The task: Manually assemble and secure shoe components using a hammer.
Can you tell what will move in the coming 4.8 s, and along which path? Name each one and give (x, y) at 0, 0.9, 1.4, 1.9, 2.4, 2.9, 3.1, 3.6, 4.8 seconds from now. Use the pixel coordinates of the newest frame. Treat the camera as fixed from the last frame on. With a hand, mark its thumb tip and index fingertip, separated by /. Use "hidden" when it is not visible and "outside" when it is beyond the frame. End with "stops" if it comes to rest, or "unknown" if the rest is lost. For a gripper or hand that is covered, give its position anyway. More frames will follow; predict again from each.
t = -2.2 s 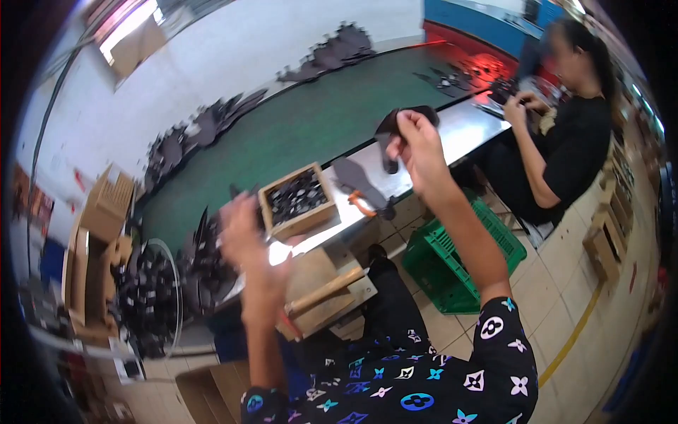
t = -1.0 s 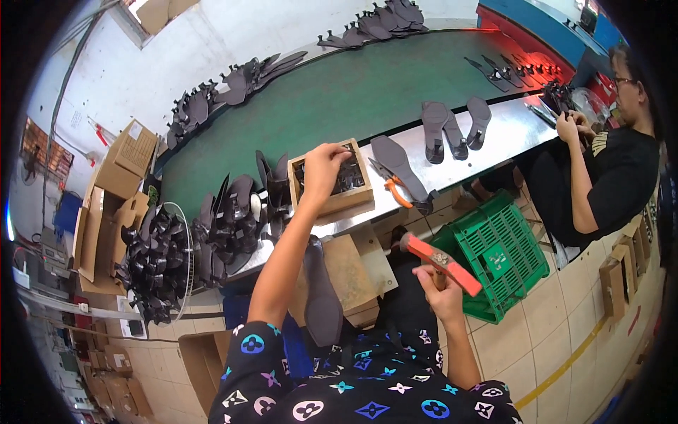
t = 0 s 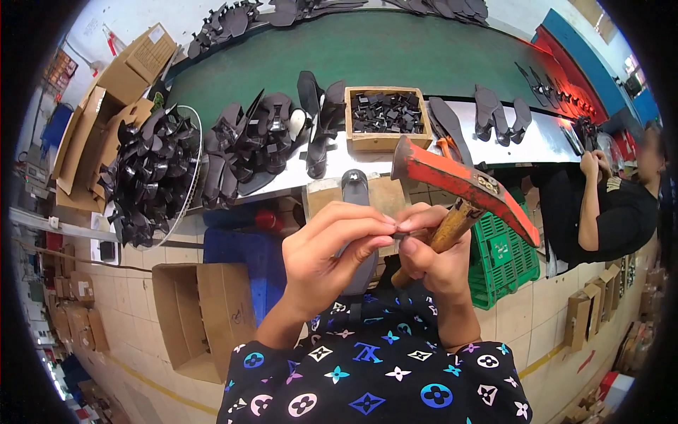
red-headed hammer with wooden handle: (462, 210) (445, 194) (377, 174) (383, 179) (386, 201) (494, 252) (400, 206) (426, 193) (373, 236)
black heeled shoe sole: (357, 238) (358, 240) (359, 243) (359, 246) (359, 250) (358, 249) (359, 249) (362, 271) (367, 394)
small black heel tip: (400, 232) (392, 225) (354, 190) (358, 192) (356, 192) (355, 191) (350, 192) (362, 223) (412, 372)
left hand: (392, 246)/(387, 225) (358, 195)/(352, 184) (356, 204)/(350, 189) (355, 201)/(354, 187) (352, 199)/(355, 188) (361, 216)/(318, 158) (360, 217)/(321, 158) (360, 237)/(363, 221) (389, 383)/(379, 377)
right hand: (407, 244)/(402, 227) (401, 225)/(396, 219) (364, 197)/(363, 180) (379, 200)/(379, 187) (394, 228)/(395, 204) (431, 241)/(442, 205) (398, 227)/(400, 203) (420, 218)/(423, 195) (413, 382)/(413, 348)

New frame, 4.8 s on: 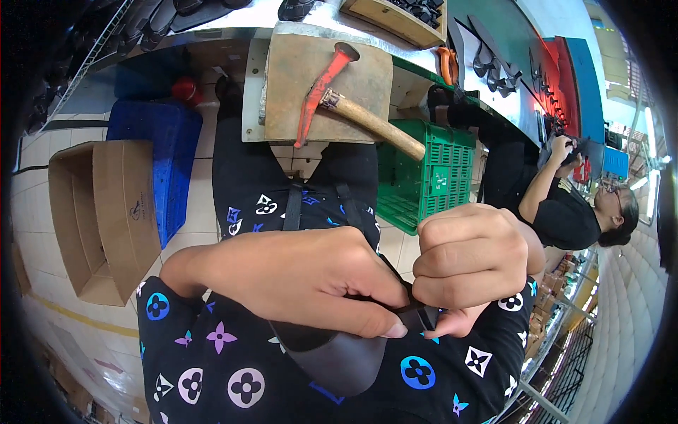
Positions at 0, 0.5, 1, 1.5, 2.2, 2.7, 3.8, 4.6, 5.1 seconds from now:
red-headed hammer with wooden handle: (350, 109) (350, 109) (350, 109) (350, 109) (350, 109) (396, 185) (486, 130) (546, 151) (388, 16)
black heeled shoe sole: (344, 344) (385, 235) (467, 172) stops
black heeled shoe sole: hidden hidden (509, 52) (509, 52) outside (323, 107) (332, 96) (332, 96) (316, 102)
small black heel tip: (426, 317) (399, 151) hidden hidden hidden hidden hidden hidden hidden
small black heel tip: hidden hidden hidden hidden hidden hidden outside (475, 133) (343, 33)
left hand: (395, 334)/(364, 319) (404, 182)/(414, 160) (441, 156)/(450, 97) (434, 73)/(441, 34) (433, 45)/(410, 17) (332, 64)/(318, 21) outside (433, 151)/(465, 140) (340, 45)/(341, 23)
right hand: (430, 332)/(423, 281) (426, 257)/(413, 123) (462, 164)/(463, 169) (511, 37)/(516, 33) (436, 74)/(486, 42) (387, 200)/(392, 201) (462, 126)/(458, 108) (481, 152)/(468, 119) (368, 41)/(370, 32)

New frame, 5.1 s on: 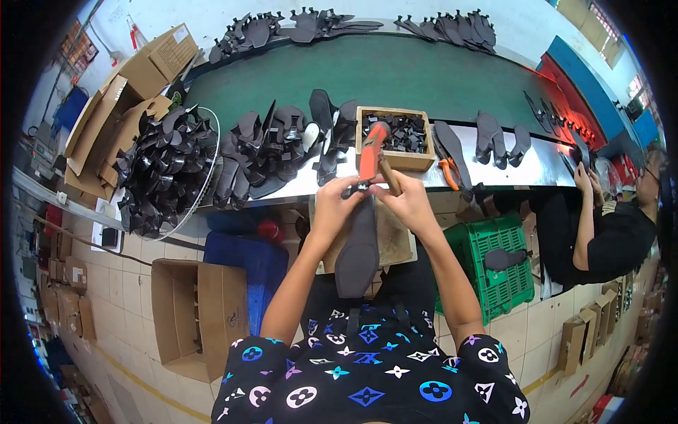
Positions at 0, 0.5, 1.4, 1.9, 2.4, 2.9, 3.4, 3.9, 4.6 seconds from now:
red-headed hammer with wooden handle: (381, 164) (365, 189) (398, 212) (395, 212) (397, 200) (376, 237) stops
black heeled shoe sole: (360, 240) (369, 257) (370, 254) (370, 254) (374, 291) (383, 342) (391, 351) (404, 343) (508, 263)
small black heel tip: (360, 187) (361, 192) (362, 201) (361, 203) (371, 239) (397, 292) (407, 303) (414, 301) hidden
left hand: (363, 194)/(359, 177) (364, 211)/(354, 196) (362, 211)/(360, 198) (366, 224)/(335, 168) (367, 259)/(372, 250) (396, 307)/(409, 321) (401, 319)/(408, 334) (408, 313)/(408, 311) (565, 290)/(580, 298)
right hand: (374, 190)/(376, 180) (369, 205)/(368, 194) (398, 239)/(399, 214) (400, 233)/(401, 202) (409, 225)/(408, 201) (409, 282)/(379, 295) (424, 292)/(389, 306) (401, 304)/(391, 289) (516, 259)/(515, 257)

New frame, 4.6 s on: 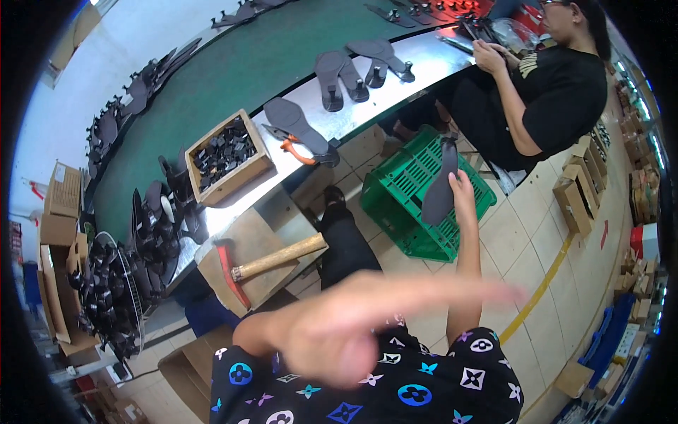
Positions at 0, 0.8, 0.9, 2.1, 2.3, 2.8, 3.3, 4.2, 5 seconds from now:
red-headed hammer with wooden handle: (260, 265) (260, 265) (269, 260) (358, 211) (332, 188) (264, 203) (230, 196) (224, 216) (278, 244)
black heeled shoe sole: (441, 185) (450, 174) (450, 174) (450, 174) hidden hidden hidden hidden hidden
black heeled shoe sole: (379, 55) (192, 210) (187, 319) (242, 277) (242, 277) (242, 277) (261, 268) (272, 273) (276, 272)
small black heel tip: hidden hidden hidden hidden (206, 163) (222, 253) (222, 223) (232, 235) (234, 235)
left hand: (361, 353)/(483, 290) (238, 242)/(188, 210) (194, 270)/(179, 264) (206, 164)/(203, 163) (206, 161)/(202, 163) (228, 260)/(216, 251) (231, 230)/(222, 219) (235, 244)/(230, 232) (248, 252)/(217, 224)
right hand: (447, 177)/(447, 174) (253, 156)/(240, 151) (230, 296)/(215, 236) (326, 224)/(322, 225) (298, 209)/(292, 202) (229, 259)/(227, 242) (227, 229)/(226, 217) (238, 247)/(233, 229) (236, 285)/(237, 273)

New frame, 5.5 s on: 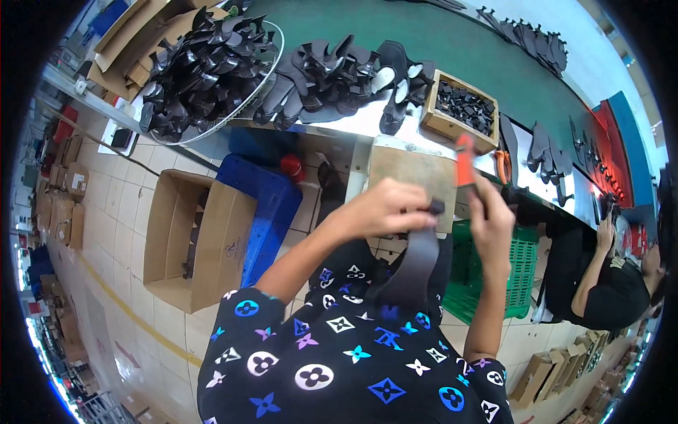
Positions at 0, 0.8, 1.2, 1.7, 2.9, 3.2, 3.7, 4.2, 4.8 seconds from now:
red-headed hammer with wooden handle: (467, 175) (432, 202) (432, 202) (432, 202) (432, 202) (430, 200) (492, 275) (500, 239) (535, 198)
black heeled shoe sole: (413, 267) (417, 318) (422, 320) (428, 273) hidden hidden hidden hidden hidden
black heeled shoe sole: hidden hidden hidden hidden (546, 94) (418, 142) (401, 207) stops
small black heel tip: (435, 207) (457, 265) (460, 265) (459, 230) hidden hidden hidden hidden hidden
left hand: (426, 223)/(418, 216) (452, 279)/(448, 301) (457, 279)/(450, 300) (454, 230)/(447, 228) (517, 118)/(513, 65) (435, 111)/(389, 46) (428, 118)/(431, 109) (437, 99)/(436, 97) (477, 135)/(483, 128)
right hand: (470, 201)/(474, 182) (487, 258)/(444, 261) (468, 273)/(448, 260) (472, 243)/(467, 216) (547, 94)/(536, 87) (431, 211)/(466, 173) (478, 271)/(473, 279) (482, 237)/(474, 244) (514, 194)/(507, 183)

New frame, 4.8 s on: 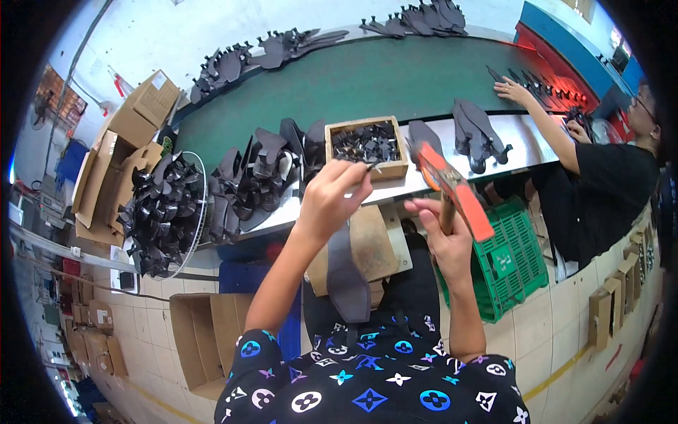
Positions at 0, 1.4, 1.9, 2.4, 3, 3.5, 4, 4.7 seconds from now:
red-headed hammer with wooden handle: (448, 201) (350, 191) (340, 211) (346, 226) (406, 234) (345, 252) (349, 263) (349, 263)
black heeled shoe sole: (344, 267) (353, 271) (353, 271) (356, 272) (359, 270) (362, 348) (360, 378) (486, 129)
small black heel tip: (370, 167) (335, 214) hidden hidden (339, 221) (354, 296) (374, 340) (508, 148)
left hand: (365, 178)/(363, 170) (338, 230)/(331, 220) (339, 230)/(331, 218) (336, 229)/(334, 214) (343, 241)/(335, 213) (347, 320)/(360, 316) (355, 355)/(366, 352) (201, 179)/(201, 181)
right hand: (424, 212)/(417, 202) (343, 215)/(345, 208) (350, 226)/(343, 212) (367, 254)/(366, 233) (369, 262)/(361, 229) (367, 262)/(353, 241) (375, 348)/(361, 324) (502, 154)/(504, 151)

